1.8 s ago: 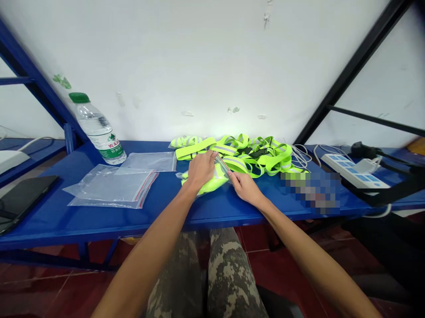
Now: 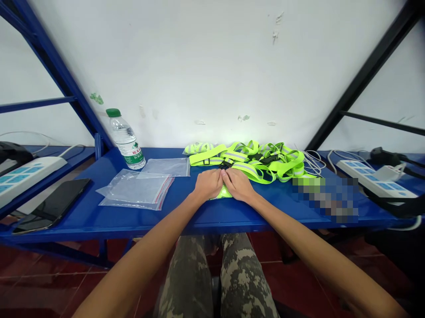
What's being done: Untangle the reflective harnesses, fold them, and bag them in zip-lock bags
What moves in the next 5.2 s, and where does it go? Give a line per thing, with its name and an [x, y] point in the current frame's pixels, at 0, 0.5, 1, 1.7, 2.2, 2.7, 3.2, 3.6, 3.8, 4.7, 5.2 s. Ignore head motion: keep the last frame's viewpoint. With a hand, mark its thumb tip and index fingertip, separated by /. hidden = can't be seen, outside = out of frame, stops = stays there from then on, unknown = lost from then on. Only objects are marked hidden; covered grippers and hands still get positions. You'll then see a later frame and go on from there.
zip-lock bag with folded neon harness: [222, 188] [223, 187] [215, 153] [195, 143] [201, 138] stops
neon reflective harness with black buckles: [231, 158] [231, 158] [231, 158] [231, 158] [231, 158] [236, 148] [261, 147] [246, 152] [244, 151] [237, 154] [233, 161]
left hand: [224, 173]/[220, 179] [222, 175]/[220, 178] [194, 158]/[198, 155] [203, 174]/[207, 172] [207, 174]/[210, 173] [219, 173]/[218, 170] [255, 162]/[250, 159] [235, 142]/[235, 144] [236, 142]/[233, 146] [224, 151]/[229, 135] [245, 157]/[246, 170]
right hand: [222, 174]/[223, 180] [216, 198]/[219, 178] [215, 165]/[221, 144] [201, 144]/[197, 139] [209, 149]/[213, 136] [244, 134]/[241, 131] [258, 121]/[260, 116] [244, 157]/[249, 148] [248, 141]/[251, 143] [234, 154]/[225, 144] [229, 155]/[227, 149]

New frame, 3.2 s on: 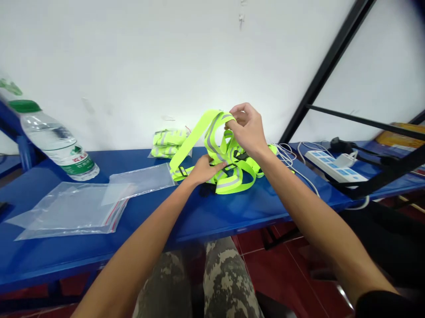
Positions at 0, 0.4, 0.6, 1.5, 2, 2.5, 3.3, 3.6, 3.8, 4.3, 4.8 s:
neon reflective harness with black buckles: [218, 150] [205, 155] [202, 155] [194, 159] [193, 167] [206, 161] [201, 160] [192, 164] [194, 163] [201, 126] [185, 141]
left hand: [228, 161]/[224, 158] [204, 140]/[206, 142] [205, 141]/[204, 145] [190, 153]/[196, 133] [214, 158]/[218, 172] [207, 151]/[204, 144] [202, 151]/[196, 142] [200, 128]/[199, 131] [202, 116]/[209, 127] [198, 145]/[199, 139] [206, 131]/[203, 130]
right hand: [226, 116]/[228, 110] [215, 157]/[220, 146] [220, 139]/[223, 141] [204, 154]/[195, 144] [200, 156]/[198, 149] [215, 142]/[215, 135] [231, 129]/[222, 126] [217, 140]/[212, 142] [204, 147]/[202, 134] [235, 96]/[234, 86] [208, 121]/[216, 121]

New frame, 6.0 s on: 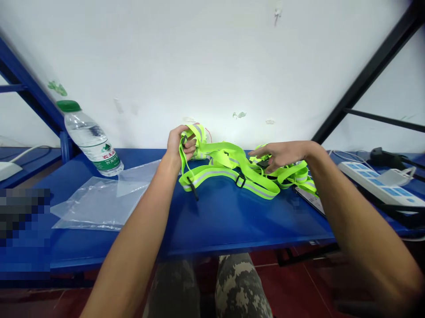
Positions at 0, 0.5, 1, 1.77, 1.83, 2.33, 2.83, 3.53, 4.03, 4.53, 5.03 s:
neon reflective harness with black buckles: [222, 164] [223, 171] [237, 162] [232, 182] [231, 184] [231, 179] [239, 171] [224, 174] [227, 164] [237, 164] [237, 167]
left hand: [192, 126]/[195, 128] [212, 126]/[210, 141] [220, 140]/[222, 146] [213, 130]/[212, 140] [213, 131]/[214, 142] [197, 124]/[215, 138] [221, 143]/[220, 143] [184, 119]/[194, 132] [201, 131]/[208, 137] [221, 142]/[226, 148] [180, 131]/[189, 131]
right hand: [264, 172]/[247, 159] [209, 151]/[215, 155] [234, 119]/[236, 121] [223, 142]/[218, 131] [218, 149]/[211, 138] [220, 150]/[225, 148] [228, 108]/[239, 120] [217, 167]/[216, 163] [240, 126]/[246, 121] [246, 110]/[253, 112] [247, 145]/[248, 138]

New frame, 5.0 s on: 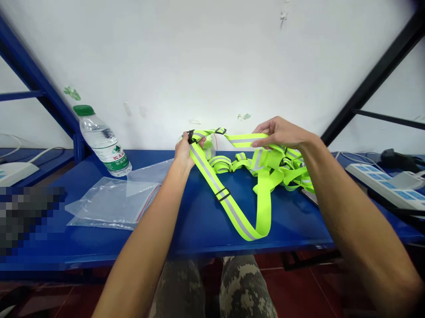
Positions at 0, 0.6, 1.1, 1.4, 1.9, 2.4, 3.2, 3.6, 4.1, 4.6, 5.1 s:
neon reflective harness with black buckles: [242, 168] [233, 176] [229, 176] [230, 156] [236, 142] [219, 160] [232, 136] [234, 155] [234, 139] [221, 151] [225, 159]
left hand: [186, 132]/[195, 132] [187, 124]/[197, 123] [190, 118]/[202, 123] [190, 114]/[200, 120] [198, 142]/[203, 133] [186, 141]/[170, 130] [186, 148]/[190, 142] [182, 153]/[182, 145] [186, 152]/[187, 147] [208, 128]/[190, 145] [227, 147]/[225, 144]
right hand: [253, 146]/[254, 139] [226, 187]/[215, 176] [230, 194]/[228, 182] [241, 128]/[246, 123] [252, 113]/[255, 97] [240, 151]/[243, 144] [259, 93]/[247, 89] [244, 132]/[249, 131] [248, 110]/[250, 105] [236, 133]/[235, 137] [232, 144]/[227, 129]

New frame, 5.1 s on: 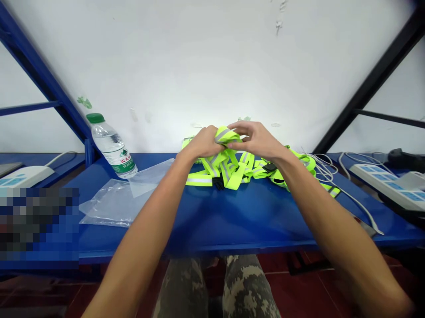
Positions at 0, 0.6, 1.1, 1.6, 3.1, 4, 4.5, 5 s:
neon reflective harness with black buckles: [224, 161] [238, 135] [228, 153] [222, 146] [230, 165] [231, 172] [229, 166] [220, 136]
left hand: [227, 150]/[224, 147] [213, 130]/[203, 133] [231, 142]/[239, 138] [226, 108]/[225, 111] [215, 166]/[207, 145] [240, 175]/[239, 170] [225, 158]/[230, 154] [148, 124]/[144, 116]
right hand: [230, 146]/[225, 133] [266, 97]/[262, 85] [240, 131]/[238, 115] [236, 167]/[224, 139] [256, 138]/[261, 136] [240, 182]/[231, 168] [237, 169]/[232, 165] [275, 113]/[281, 124]

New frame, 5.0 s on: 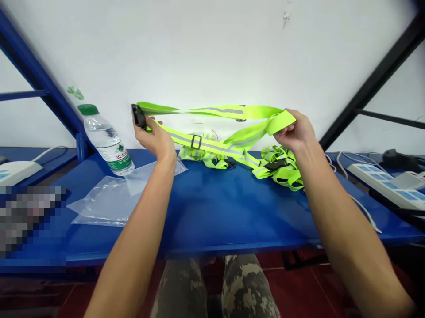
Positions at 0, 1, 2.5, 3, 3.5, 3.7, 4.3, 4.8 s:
neon reflective harness with black buckles: [222, 133] [211, 146] [228, 173] [230, 172] [246, 148] [249, 151] [230, 173] [228, 175]
left hand: [146, 118]/[142, 109] [151, 103]/[148, 105] [245, 173]/[234, 168] [228, 149]/[225, 154] [216, 152]/[212, 148] [217, 155]/[215, 145] [220, 144]/[218, 156] [223, 151]/[215, 155]
right hand: [279, 109]/[285, 121] [236, 179]/[235, 158] [243, 142]/[242, 149] [235, 155]/[232, 155] [258, 111]/[255, 118] [263, 113]/[271, 115] [239, 154]/[240, 152] [235, 164]/[232, 160]

